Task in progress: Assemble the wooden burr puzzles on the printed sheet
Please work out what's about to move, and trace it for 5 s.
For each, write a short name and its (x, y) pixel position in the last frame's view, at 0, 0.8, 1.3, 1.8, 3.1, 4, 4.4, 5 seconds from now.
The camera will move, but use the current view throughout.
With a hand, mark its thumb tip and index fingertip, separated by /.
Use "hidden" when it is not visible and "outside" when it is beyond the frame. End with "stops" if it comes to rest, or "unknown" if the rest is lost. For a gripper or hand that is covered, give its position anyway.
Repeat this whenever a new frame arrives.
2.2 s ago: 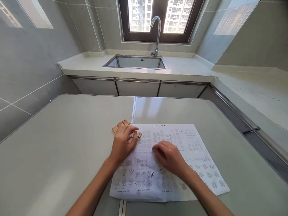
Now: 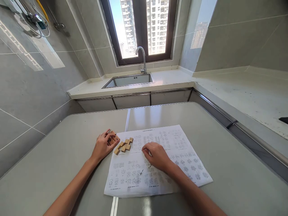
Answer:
flat wooden slat with a central slot: hidden hidden hidden (135, 148) (144, 137) (139, 134) (140, 135) (142, 136)
flat notched wooden slat with a black mark: (117, 139) (116, 139) (116, 137) (142, 138) (149, 132) (152, 130) (154, 134) (157, 137)
flat C-shaped wooden slat: hidden hidden hidden (139, 144) (147, 136) (148, 133) (149, 133) (154, 138)
left hand: (118, 141)/(115, 136) (118, 142)/(116, 138) (117, 142)/(114, 137) (147, 152)/(147, 142) (145, 142)/(147, 137) (139, 135)/(142, 139) (140, 136)/(143, 138) (140, 137)/(145, 135)
right hand: (146, 150)/(144, 153) (145, 150)/(143, 153) (144, 150)/(143, 152) (144, 140)/(138, 137) (147, 136)/(145, 138) (152, 131)/(148, 138) (152, 135)/(153, 142) (157, 138)/(160, 139)

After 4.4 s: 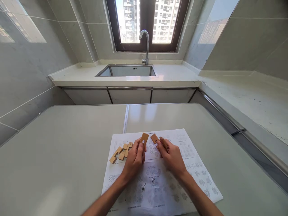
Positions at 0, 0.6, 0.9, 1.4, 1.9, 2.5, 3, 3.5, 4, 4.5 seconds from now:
flat wooden slat with a central slot: (144, 141) (146, 142) (145, 141) (149, 141) (151, 141) (154, 144) (151, 142) (150, 139) (155, 142) (154, 142)
flat notched wooden slat with a black mark: (164, 142) (164, 145) (163, 140) (152, 150) (154, 149) (155, 152) (152, 149) (152, 149) (152, 146) (152, 146)
left hand: (145, 143)/(147, 144) (145, 144)/(149, 141) (145, 144)/(149, 144) (146, 147)/(152, 139) (149, 149)/(155, 138) (149, 153)/(156, 142) (145, 152)/(150, 140) (144, 150)/(151, 137) (147, 153)/(153, 140) (147, 152)/(153, 140)
right hand: (158, 141)/(158, 149) (161, 143)/(164, 144) (161, 139)/(157, 143) (151, 152)/(154, 160) (152, 152)/(155, 160) (149, 159)/(150, 158) (148, 154)/(150, 156) (150, 153)/(152, 163) (149, 151)/(156, 163) (149, 152)/(156, 164)

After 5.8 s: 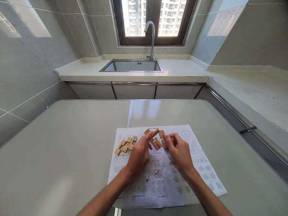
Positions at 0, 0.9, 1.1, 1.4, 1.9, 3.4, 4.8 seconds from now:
flat wooden slat with a central slot: (154, 134) (155, 135) (156, 135) (156, 135) (154, 135) (156, 146) (156, 146)
flat notched wooden slat with a black mark: (154, 141) (155, 143) (156, 143) (156, 143) hidden (159, 148) (159, 150)
flat C-shaped wooden slat: (164, 139) (164, 141) (166, 139) (169, 137) (176, 135) (166, 139) (166, 139)
left hand: (148, 142)/(153, 132) (149, 143)/(154, 133) (149, 143)/(153, 133) (150, 143)/(154, 133) (151, 139)/(155, 133) (158, 148)/(156, 134) (162, 162)/(158, 137)
right hand: (166, 135)/(167, 142) (162, 141)/(166, 142) (163, 141)/(166, 145) (165, 136)/(166, 139) (176, 128)/(174, 137) (168, 135)/(165, 144) (167, 136)/(167, 145)

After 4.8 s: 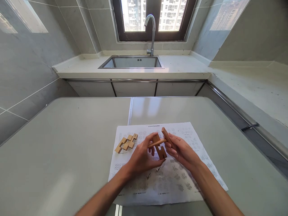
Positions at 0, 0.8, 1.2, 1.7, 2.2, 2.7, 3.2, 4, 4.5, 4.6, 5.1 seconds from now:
flat wooden slat with a central slot: (157, 143) (157, 144) (157, 144) (154, 142) (154, 142) (154, 142) (152, 137) (154, 139) (155, 139) (155, 137) (178, 124)
flat notched wooden slat with a black mark: (159, 147) (160, 147) (159, 147) (157, 145) (157, 145) (157, 145) (154, 141) (155, 145) (153, 144) (153, 140) (178, 121)
flat C-shaped wooden slat: (167, 136) (169, 139) (168, 138) (167, 138) (167, 136) (165, 137) (158, 132) (152, 135) (149, 136) (150, 134) (179, 127)
left hand: (163, 160)/(158, 134) (162, 161)/(159, 134) (162, 160)/(159, 134) (164, 159)/(158, 132) (162, 158)/(159, 133) (160, 158)/(159, 133) (152, 147)/(156, 129) (158, 160)/(158, 134) (156, 153)/(158, 134) (156, 149)/(159, 133) (155, 144)/(156, 134)
right hand: (167, 133)/(167, 143) (168, 134)/(170, 145) (168, 135)/(169, 144) (169, 134)/(164, 141) (169, 132)/(161, 140) (169, 132)/(164, 144) (163, 136)/(158, 136) (159, 141)/(153, 139) (158, 145)/(154, 144) (160, 142)/(158, 145) (180, 128)/(181, 127)

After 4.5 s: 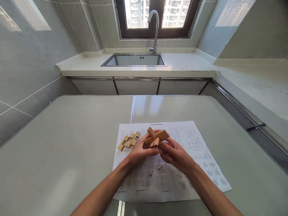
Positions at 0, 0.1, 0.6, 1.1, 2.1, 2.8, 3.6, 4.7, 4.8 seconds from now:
flat wooden slat with a central slot: (158, 137) (158, 135) (181, 122) (187, 122) stops
flat notched wooden slat with a black mark: (155, 142) (156, 138) (181, 120) (187, 120) stops
flat C-shaped wooden slat: (152, 134) (153, 132) (182, 125) (188, 126) (186, 122) stops
light notched wooden block: (123, 143) (123, 143) (123, 143) (123, 143) hidden (130, 144) (137, 149) (140, 146) (141, 144)
light notched wooden block: (130, 140) (130, 140) (130, 140) (130, 140) hidden (136, 137) (142, 145) (143, 150) (143, 150)
light notched wooden block: (135, 139) (135, 139) (135, 139) (135, 139) (134, 139) (140, 140) (147, 149) (157, 145) (158, 146)
left hand: (159, 151)/(161, 132) (159, 146)/(161, 131) (158, 142)/(158, 132) (161, 146)/(162, 140) (133, 135)/(138, 133) (138, 156)/(138, 128) (144, 163)/(145, 136) (144, 159)/(142, 136) (146, 159)/(143, 136)
right hand: (161, 142)/(157, 142) (163, 140)/(161, 143) (183, 126)/(184, 126) (188, 125)/(189, 121) (160, 137)/(160, 141) (158, 137)/(158, 142) (154, 147)/(153, 145) (151, 153)/(154, 138) (152, 151)/(154, 142)

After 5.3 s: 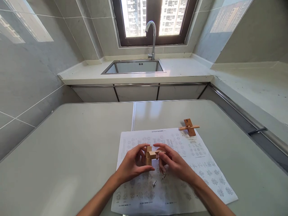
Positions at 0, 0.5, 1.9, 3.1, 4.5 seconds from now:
light notched wooden block: (148, 155) (148, 155) (150, 153) (140, 144) (152, 162)
light notched wooden block: (148, 164) (148, 164) (148, 164) (146, 161) (150, 157)
light notched wooden block: (155, 154) (154, 152) (150, 156) (139, 143) (151, 155)
left hand: (156, 170)/(151, 147) (156, 169)/(150, 147) (151, 161)/(152, 152) (144, 151)/(139, 139) (154, 173)/(153, 150)
right hand: (160, 152)/(153, 148) (158, 153)/(153, 152) (157, 158)/(153, 154) (152, 172)/(146, 161) (157, 158)/(154, 154)

